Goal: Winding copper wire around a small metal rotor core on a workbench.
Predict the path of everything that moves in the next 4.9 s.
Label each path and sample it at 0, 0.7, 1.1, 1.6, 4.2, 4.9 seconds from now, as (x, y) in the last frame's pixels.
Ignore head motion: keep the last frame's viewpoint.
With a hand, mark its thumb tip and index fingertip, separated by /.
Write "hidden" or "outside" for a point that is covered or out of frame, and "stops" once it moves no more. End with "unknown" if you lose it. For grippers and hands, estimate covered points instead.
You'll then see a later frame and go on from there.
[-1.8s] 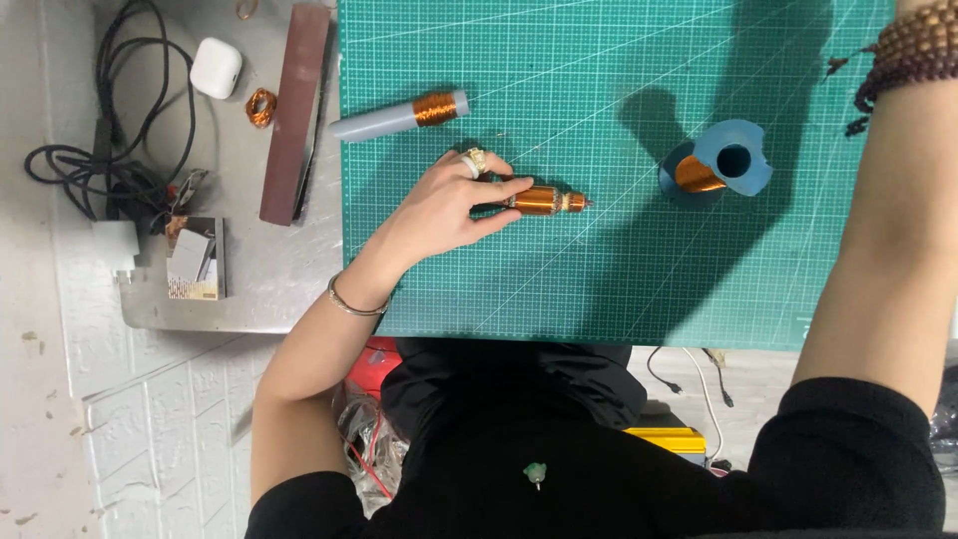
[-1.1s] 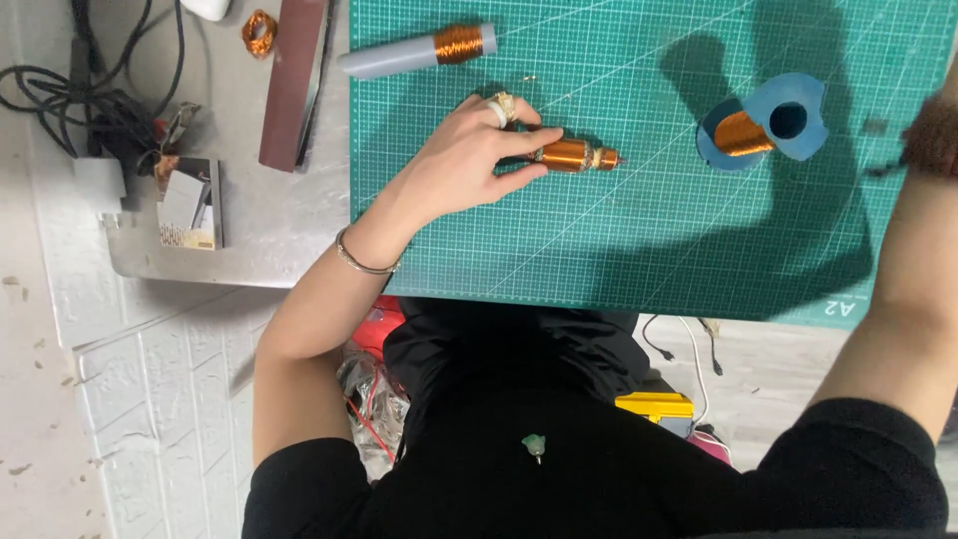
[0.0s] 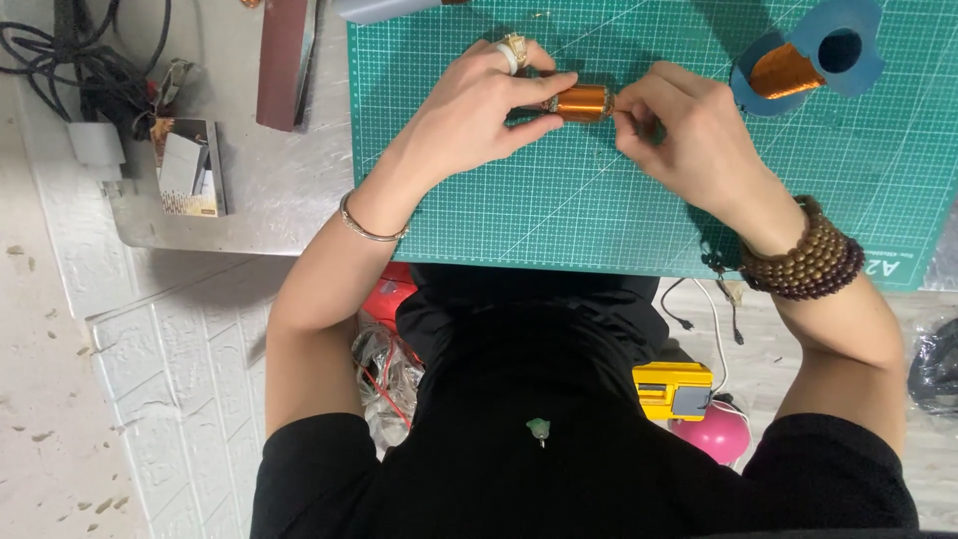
copper-wound metal rotor: (584, 103) (584, 99) (582, 104) (603, 110) stops
white wireless earbud: hidden hidden hidden hidden outside (875, 93)
left hand: (558, 122)/(574, 79) (558, 123)/(576, 78) (552, 125)/(574, 79) (605, 101)/(610, 92) (558, 88)/(556, 81) (569, 95)/(566, 96)
right hand: (620, 111)/(622, 113) (615, 113)/(615, 99) (683, 70)/(681, 80) (617, 96)/(618, 104) outside (644, 136)/(664, 93)

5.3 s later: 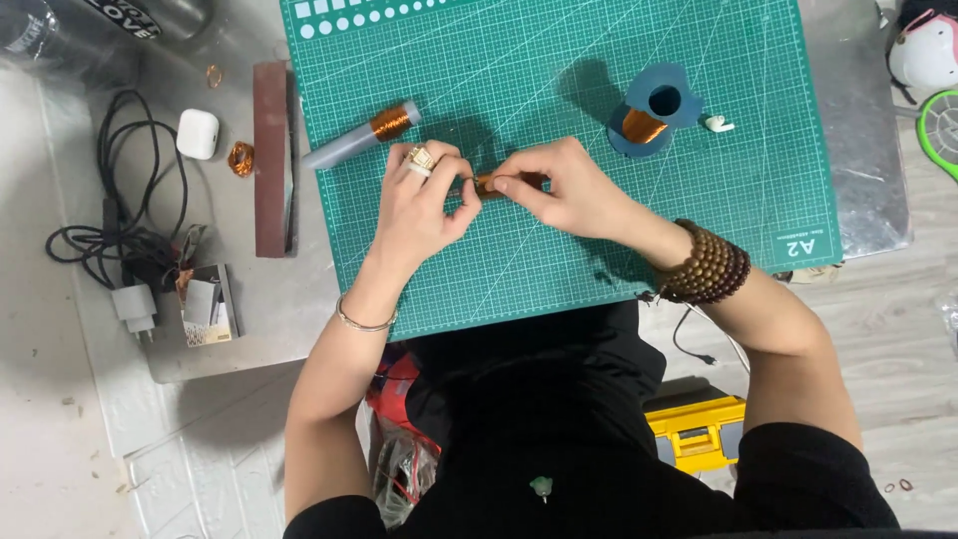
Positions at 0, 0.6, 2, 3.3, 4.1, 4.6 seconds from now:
left hand: (469, 179)/(470, 182) (472, 179)/(474, 185) (497, 214)/(492, 179) (488, 182)/(489, 179) (505, 195)/(509, 181) (511, 195)/(506, 185)
right hand: (500, 181)/(489, 195) (489, 179)/(480, 198) (583, 91)/(577, 124) (541, 181)/(548, 184) (537, 181)/(543, 185) (536, 175)/(543, 175)

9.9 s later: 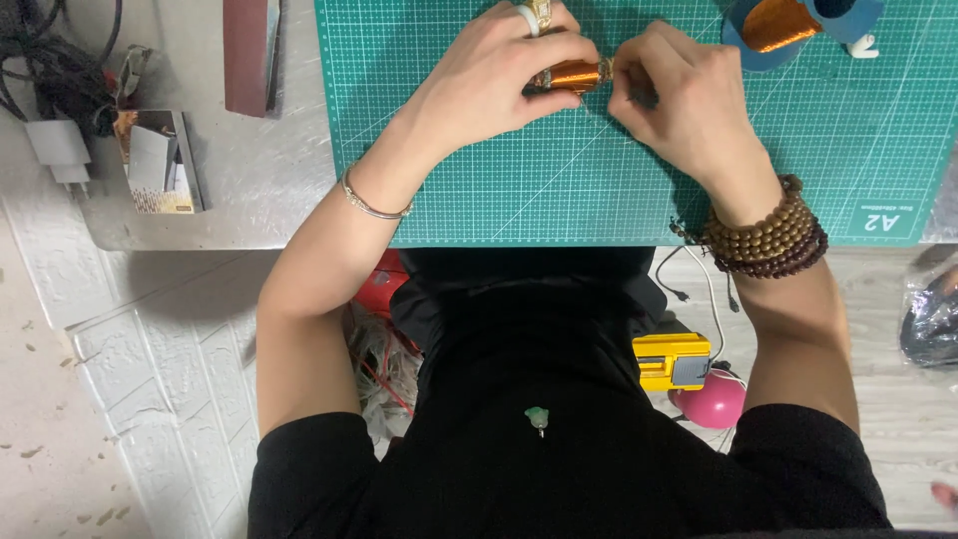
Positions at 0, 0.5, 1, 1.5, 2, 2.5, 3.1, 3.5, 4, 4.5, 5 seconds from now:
copper-wound metal rotor: (576, 75) (583, 75) (578, 75) (578, 74) (573, 72) (576, 66) (579, 76) (580, 93) (587, 115) (591, 80) (603, 96)
left hand: (578, 103)/(588, 60) (588, 101)/(606, 59) (587, 101)/(598, 58) (582, 102)/(597, 59) (574, 97)/(584, 53) (542, 100)/(531, 72) (538, 74)/(527, 74) (431, 171)/(416, 166) (558, 212)/(543, 222) (601, 105)/(567, 82) (615, 110)/(584, 111)
right hand: (622, 64)/(624, 70) (628, 82)/(631, 72) (623, 67)/(628, 72) (623, 66)/(631, 69) (615, 68)/(617, 76) (609, 76)/(612, 65) (626, 63)/(608, 46) (634, 63)/(624, 57) (563, 172)/(549, 177) (590, 225)/(556, 194) (656, 146)/(665, 106)

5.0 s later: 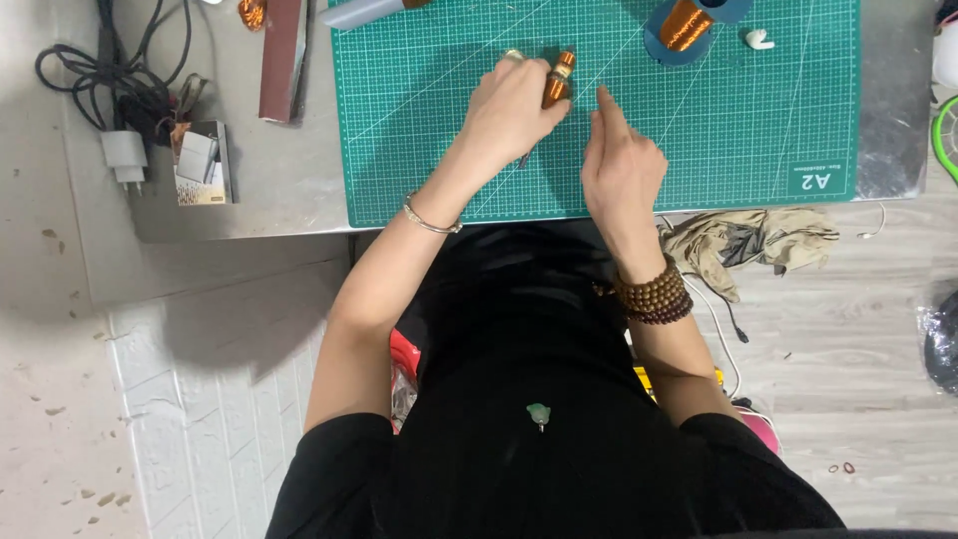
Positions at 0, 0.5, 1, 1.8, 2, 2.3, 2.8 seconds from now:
copper-wound metal rotor: (554, 90) (543, 74) (519, 94) (524, 94) (519, 89) (507, 82) (500, 79)
thin strand of copper wire: hidden hidden hidden hidden (544, 129) (582, 113) (614, 123)
left hand: (567, 103)/(542, 105) (544, 76)/(545, 30) (506, 91)/(522, 41) (505, 82)/(531, 47) (499, 78)/(524, 44) (484, 73)/(506, 36) (482, 67)/(507, 28)
right hand: (597, 118)/(601, 88) (585, 121)/(573, 74) (542, 140)/(560, 180) (543, 141)/(569, 176) (549, 138)/(552, 175) (612, 113)/(607, 112) (638, 124)/(636, 147)

